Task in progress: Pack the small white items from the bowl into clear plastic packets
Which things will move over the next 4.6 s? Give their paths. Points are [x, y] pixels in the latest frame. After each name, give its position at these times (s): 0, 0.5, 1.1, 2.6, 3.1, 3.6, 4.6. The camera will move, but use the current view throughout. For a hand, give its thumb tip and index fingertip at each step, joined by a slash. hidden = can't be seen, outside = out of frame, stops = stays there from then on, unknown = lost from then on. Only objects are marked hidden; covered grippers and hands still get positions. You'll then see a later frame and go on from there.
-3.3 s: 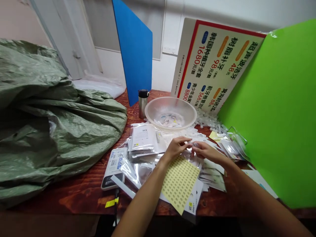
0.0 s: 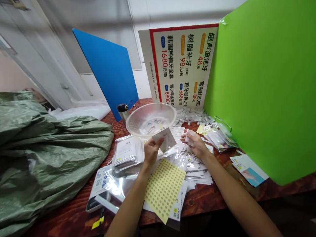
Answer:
clear plastic packet with white card: [165, 140] [166, 144] [173, 145] [172, 143] [170, 143] [168, 144] [175, 159]
handful of small white items: [190, 138] [193, 136] [197, 134] [195, 135] [189, 139] [196, 137] [192, 136]
left hand: [163, 138]/[163, 138] [171, 151]/[178, 147] [174, 147]/[175, 148] [176, 148]/[177, 141] [174, 146]/[174, 139] [162, 135]/[167, 139] [176, 146]/[177, 152]
right hand: [185, 133]/[185, 131] [193, 129]/[194, 127] [197, 127]/[194, 124] [188, 132]/[188, 134] [182, 135]/[177, 133] [198, 126]/[192, 132] [184, 134]/[188, 136]

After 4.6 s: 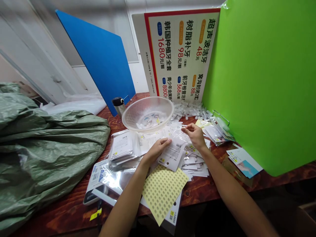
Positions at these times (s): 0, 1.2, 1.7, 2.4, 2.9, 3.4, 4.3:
clear plastic packet with white card: [172, 153] [170, 150] [171, 151] [170, 150] [172, 153] [171, 154] [223, 115]
handful of small white items: [190, 130] [190, 130] [191, 131] [185, 131] [183, 131] hidden hidden
left hand: [173, 140]/[174, 146] [171, 139]/[172, 141] [172, 141]/[174, 143] [171, 139]/[173, 142] [174, 142]/[175, 145] [174, 142]/[175, 144] [161, 131]/[167, 132]
right hand: [181, 128]/[185, 130] [184, 128]/[184, 127] [182, 129]/[188, 129] [182, 127]/[178, 133] [181, 129]/[175, 129] [176, 133]/[174, 137] [233, 115]/[234, 115]

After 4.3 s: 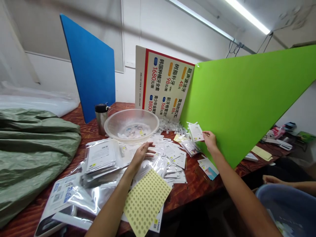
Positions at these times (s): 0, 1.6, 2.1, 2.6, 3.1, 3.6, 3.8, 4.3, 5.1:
clear plastic packet with white card: [196, 132] [191, 142] stops
handful of small white items: hidden hidden [171, 130] [173, 128] [152, 149] [145, 148] [143, 147] [139, 146] [139, 148]
left hand: [150, 141]/[153, 143] [148, 141]/[153, 144] [147, 141]/[153, 145] [147, 141]/[153, 145] [155, 150]/[156, 147] [140, 143]/[147, 144] [136, 142]/[144, 144] [137, 139]/[143, 145] [140, 139]/[144, 146]
right hand: [202, 133]/[203, 133] [170, 131]/[171, 133] [169, 133]/[169, 133] [174, 130]/[172, 130] [148, 148]/[152, 150] [143, 150]/[144, 153] [142, 154]/[145, 149] [124, 130]/[128, 130] [135, 133]/[135, 133]

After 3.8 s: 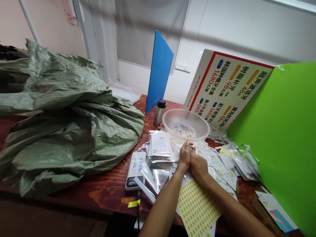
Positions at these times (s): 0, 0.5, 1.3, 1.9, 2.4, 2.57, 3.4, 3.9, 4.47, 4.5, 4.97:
handful of small white items: [191, 147] [189, 146] [189, 148] [196, 147] [197, 150] [197, 151] [203, 158] [204, 156] [211, 158] [211, 158] [213, 154]
left hand: [187, 141]/[192, 145] [189, 139]/[192, 146] [194, 140]/[194, 147] [201, 142]/[200, 147] [201, 141]/[198, 145] [200, 142]/[197, 147] [213, 158]/[206, 162] [208, 159]/[207, 149] [208, 164]/[219, 161] [208, 164]/[219, 160] [207, 161]/[214, 156]
right hand: [189, 154]/[192, 150] [178, 126]/[180, 127] [185, 131]/[184, 132] [208, 155]/[205, 148] [202, 157]/[199, 156] [199, 157]/[196, 153] [199, 166]/[195, 145] [199, 158]/[197, 150] [209, 149]/[207, 150] [209, 148]/[208, 150] [215, 148]/[211, 148]

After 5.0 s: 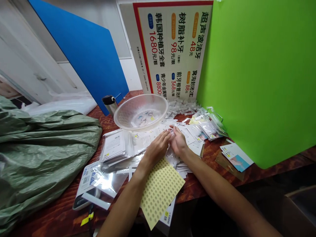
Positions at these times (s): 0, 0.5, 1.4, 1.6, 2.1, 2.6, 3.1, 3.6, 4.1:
clear plastic packet with white card: [190, 136] [190, 136] [190, 136] [190, 136] [187, 141] [189, 123] [154, 136] [162, 151] [165, 152]
handful of small white items: [172, 132] [161, 132] [188, 122] [191, 122] [197, 122] [202, 122] [186, 123] [183, 127] [179, 127]
left hand: [167, 142]/[173, 134] [161, 137]/[162, 128] [172, 148]/[171, 139] [171, 150]/[171, 143] [171, 150]/[171, 143] [171, 149]/[171, 142] [157, 132]/[158, 135] [166, 144]/[162, 148] [168, 145]/[164, 149]
right hand: [173, 126]/[170, 127] [158, 134]/[160, 124] [183, 124]/[181, 124] [183, 137]/[187, 134] [183, 138]/[188, 135] [193, 120]/[197, 121] [176, 126]/[177, 123] [176, 122]/[178, 120] [173, 124]/[175, 125]

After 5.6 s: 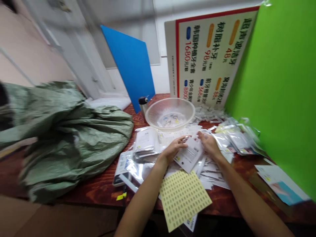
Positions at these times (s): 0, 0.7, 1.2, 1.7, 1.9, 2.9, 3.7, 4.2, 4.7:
left hand: [191, 147]/[193, 137] [191, 148]/[194, 141] [188, 148]/[192, 137] [188, 145]/[190, 134] [188, 144]/[189, 134] [189, 142]/[190, 132] stops
right hand: [198, 131]/[196, 138] [184, 141]/[187, 129] [195, 133]/[199, 137] [193, 136]/[193, 137] [201, 129]/[199, 134] [198, 132]/[198, 132] [197, 133]/[194, 134] [197, 133]/[194, 131] [195, 134]/[191, 133]

